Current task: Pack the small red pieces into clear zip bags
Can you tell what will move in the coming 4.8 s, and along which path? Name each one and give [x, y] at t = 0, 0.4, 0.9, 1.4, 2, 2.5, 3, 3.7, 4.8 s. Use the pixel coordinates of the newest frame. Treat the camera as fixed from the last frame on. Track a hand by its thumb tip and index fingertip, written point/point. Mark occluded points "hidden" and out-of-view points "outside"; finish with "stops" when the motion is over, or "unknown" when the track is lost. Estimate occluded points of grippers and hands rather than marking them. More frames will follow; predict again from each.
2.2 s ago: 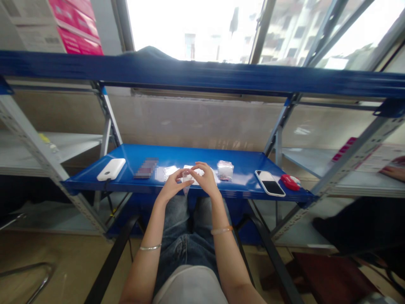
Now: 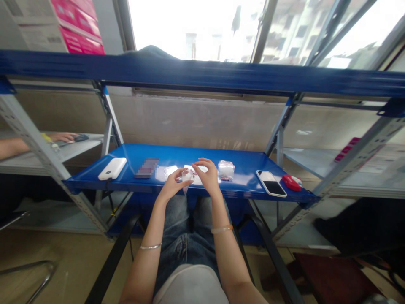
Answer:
left hand: [193, 181]/[189, 169] [192, 180]/[189, 169] [191, 177]/[187, 168] [191, 178]/[187, 169] [192, 180]/[190, 170] [192, 180]/[190, 170] [194, 180]/[191, 170] [196, 180]/[192, 169] [185, 170]/[185, 171]
right hand: [193, 165]/[193, 165] [192, 168]/[191, 168] [203, 175]/[204, 170] [204, 176]/[205, 175] [203, 175]/[204, 174] [205, 174]/[202, 173] [202, 177]/[201, 178] [190, 170]/[191, 173] [200, 170]/[197, 166]

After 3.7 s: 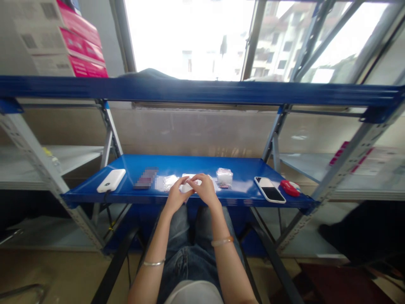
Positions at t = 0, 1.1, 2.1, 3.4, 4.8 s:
left hand: [195, 189]/[190, 178] [184, 179]/[184, 180] [185, 180]/[185, 180] [190, 182]/[191, 183] [188, 177]/[189, 176]
right hand: [189, 180]/[189, 182] [198, 179]/[195, 175] [196, 178]/[196, 181] [192, 182]/[192, 185] [197, 190]/[197, 191]

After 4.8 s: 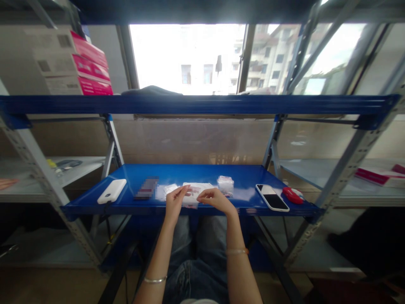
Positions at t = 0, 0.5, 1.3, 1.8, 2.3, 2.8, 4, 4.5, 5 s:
clear zip bag: [192, 198] [213, 186] [224, 189] stops
clear zip bag: hidden hidden hidden hidden hidden hidden [162, 191] [160, 188] [153, 187]
left hand: [188, 186]/[190, 186] [207, 196]/[200, 182] [226, 206]/[223, 195] [227, 206]/[226, 194] [202, 192]/[204, 187] [165, 197]/[162, 193] [159, 197]/[157, 192] [156, 194]/[156, 191] [153, 192]/[152, 191]
right hand: [198, 200]/[198, 201] [217, 186]/[217, 187] [227, 192]/[230, 187] [228, 194]/[228, 189] [226, 192]/[225, 186] [197, 191]/[195, 189] [175, 203]/[172, 201] [173, 198]/[172, 194] [172, 198]/[171, 196]

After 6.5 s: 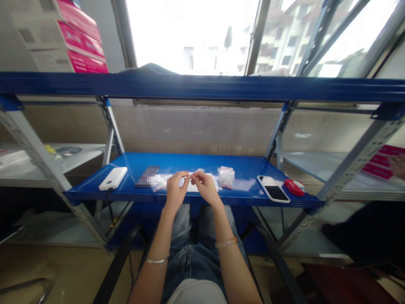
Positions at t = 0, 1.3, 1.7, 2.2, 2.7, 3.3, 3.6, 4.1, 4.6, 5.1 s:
left hand: [189, 176]/[191, 176] [191, 178]/[192, 177] [191, 178]/[191, 177] [192, 186]/[195, 173] [196, 191]/[195, 179] [197, 189]/[194, 175] [198, 191]/[193, 173] [196, 187]/[188, 173] [198, 192]/[195, 177] [197, 191]/[196, 180]
right hand: [192, 176]/[191, 180] [194, 177]/[197, 176] [196, 175]/[193, 173] [195, 183]/[195, 173] [197, 184]/[190, 183] [195, 182]/[194, 183] [191, 184]/[193, 185] [199, 173]/[197, 178] [193, 187]/[192, 181] [192, 186]/[193, 190]

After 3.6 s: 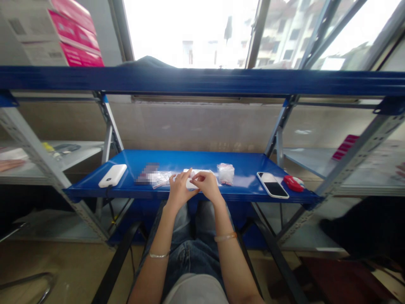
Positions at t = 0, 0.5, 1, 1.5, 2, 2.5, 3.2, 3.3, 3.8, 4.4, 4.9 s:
clear zip bag: [190, 182] [188, 179] [189, 182] [190, 183] [189, 182] [188, 181] [181, 178] [181, 178] [185, 183] stops
left hand: [197, 188]/[193, 169] [195, 183]/[187, 170] [198, 188]/[194, 174] [196, 187]/[196, 177] [194, 184]/[195, 177] [195, 185]/[192, 176] [189, 179]/[183, 172] [188, 179]/[182, 171] [193, 185]/[190, 177] stops
right hand: [191, 181]/[192, 181] [198, 170]/[197, 175] [193, 184]/[192, 178] [192, 183]/[193, 187] [190, 183]/[192, 182] [195, 176]/[194, 178] [200, 180]/[200, 179] [199, 180]/[200, 180] [199, 169]/[200, 171] [199, 177]/[200, 176] [202, 176]/[200, 176]

